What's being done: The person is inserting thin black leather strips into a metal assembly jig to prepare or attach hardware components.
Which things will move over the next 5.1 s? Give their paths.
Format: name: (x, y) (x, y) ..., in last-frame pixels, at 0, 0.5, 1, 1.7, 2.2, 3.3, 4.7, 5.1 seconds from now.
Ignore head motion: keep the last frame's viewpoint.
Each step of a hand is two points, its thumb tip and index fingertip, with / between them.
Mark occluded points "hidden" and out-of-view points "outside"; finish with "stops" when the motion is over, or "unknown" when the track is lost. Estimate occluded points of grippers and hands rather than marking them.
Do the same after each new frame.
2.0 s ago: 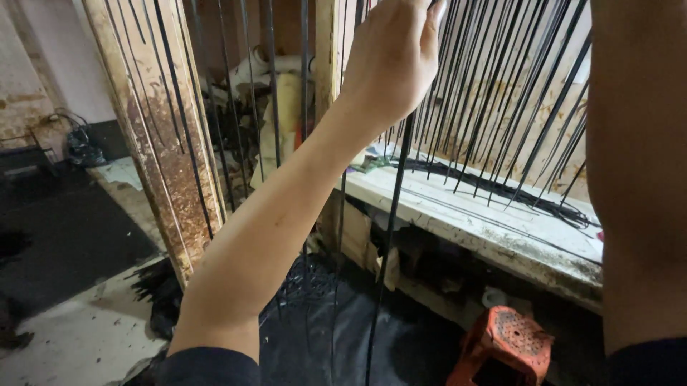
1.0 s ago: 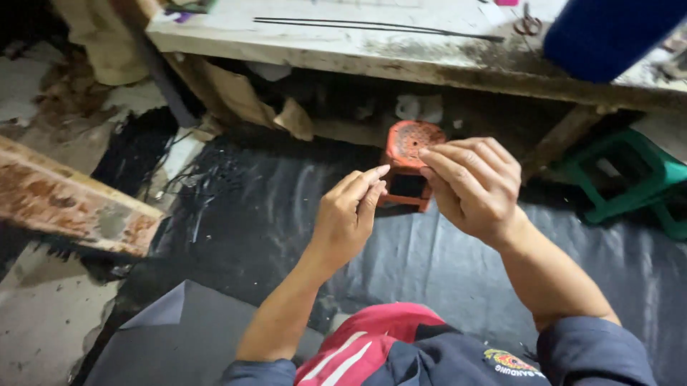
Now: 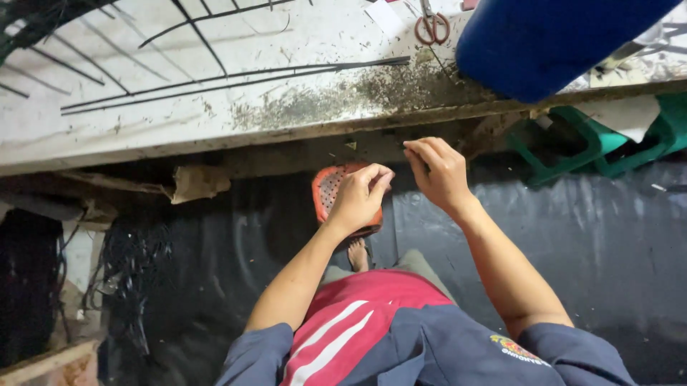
thin black leather strip: (236, 85) (236, 85) (238, 99) (341, 27) (371, 14) (447, 16) (454, 10) (449, 16)
left hand: (389, 176)/(392, 176) (395, 96)/(397, 93) (399, 58)/(398, 58) outside outside outside outside outside
right hand: (407, 150)/(405, 146) (393, 79)/(389, 69) (394, 85)/(396, 81) outside outside outside outside outside

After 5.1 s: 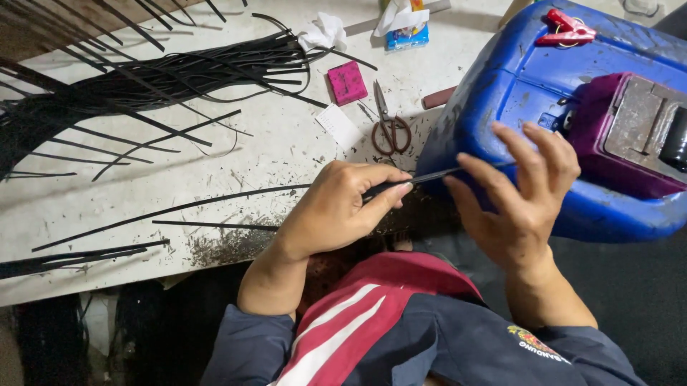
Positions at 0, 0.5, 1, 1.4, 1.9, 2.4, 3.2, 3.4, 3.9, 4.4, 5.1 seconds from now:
thin black leather strip: (384, 187) (390, 177) (396, 178) (400, 184) (394, 186) (403, 189) (398, 192) (394, 196) (402, 191) (401, 192) (393, 192)
left hand: (409, 190)/(412, 183) (377, 187)/(388, 185) (383, 189)/(395, 186) (386, 189)/(387, 194) (382, 192)/(375, 192) (391, 195)/(392, 197) (396, 194)/(396, 185) (398, 200)/(398, 188) (379, 201)/(383, 198) (384, 198)/(386, 199) (377, 197)/(384, 194)
right hand: (448, 171)/(463, 160) (450, 178)/(445, 180) (447, 179)/(438, 178) (435, 182)/(435, 179) (442, 177)/(444, 176) (428, 181)/(429, 176) (424, 188)/(427, 180) (431, 182)/(421, 188) (458, 174)/(447, 180) (432, 181)/(430, 178) (416, 194)/(415, 185)

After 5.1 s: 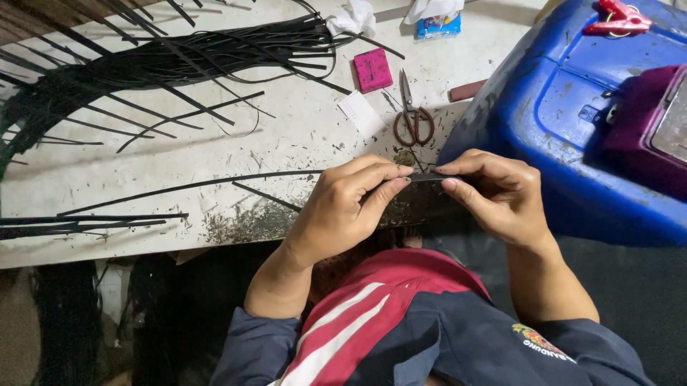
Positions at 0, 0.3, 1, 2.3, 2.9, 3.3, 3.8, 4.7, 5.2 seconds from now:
thin black leather strip: (419, 177) (417, 181) (413, 180) (469, 159) (562, 139) (631, 142) outside outside outside
left hand: (405, 179)/(412, 177) (402, 179)/(411, 186) (395, 187)/(403, 193) (475, 171)/(482, 151) (538, 126)/(522, 142) (627, 135)/(616, 142) (672, 106)/(675, 101) (664, 112)/(668, 109) (680, 133)/outside
right hand: (441, 181)/(440, 173) (440, 178)/(437, 177) (434, 173)/(430, 176) (488, 170)/(488, 161) (642, 171)/(643, 180) (658, 154)/(647, 156) outside outside outside

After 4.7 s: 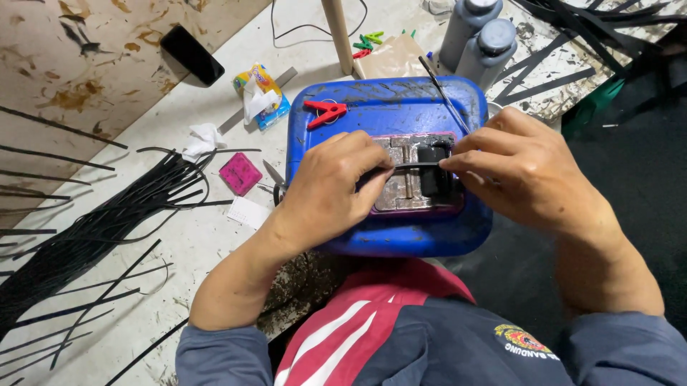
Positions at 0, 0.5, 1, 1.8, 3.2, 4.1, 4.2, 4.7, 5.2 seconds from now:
thin black leather strip: (406, 165) (430, 163) (432, 162) (429, 167) (431, 169) (437, 170) stops
left hand: (386, 171)/(386, 168) (413, 174)/(419, 170) (414, 172)/(423, 170) (411, 173)/(421, 173) (411, 177)/(421, 176) (404, 177)/(416, 175) stops
right hand: (454, 163)/(443, 164) (469, 163)/(443, 163) (460, 174)/(442, 166) (466, 169)/(441, 165) (470, 173)/(451, 166) (490, 168)/(473, 163) (474, 165)/(469, 166) (476, 170)/(473, 166) (479, 170)/(470, 168)

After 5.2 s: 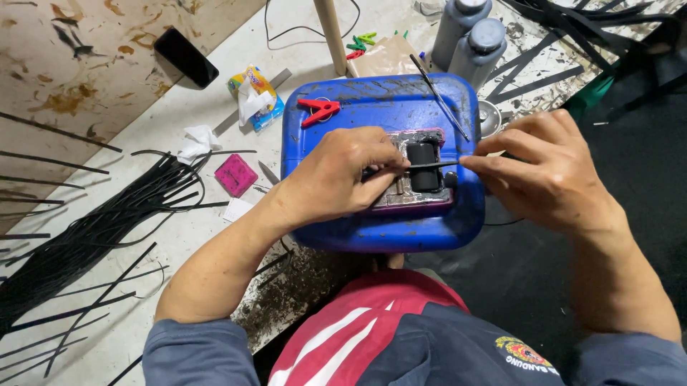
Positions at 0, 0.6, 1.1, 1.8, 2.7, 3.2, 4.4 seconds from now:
thin black leather strip: (429, 165) (423, 167) (423, 164) (415, 167) (416, 166) (417, 167) (421, 164)
right hand: (472, 165)/(463, 163) (460, 169)/(442, 164) (457, 162)/(446, 160) (444, 170)/(426, 164) (446, 171)/(429, 164) (450, 169)/(432, 164) (459, 166)/(442, 161)

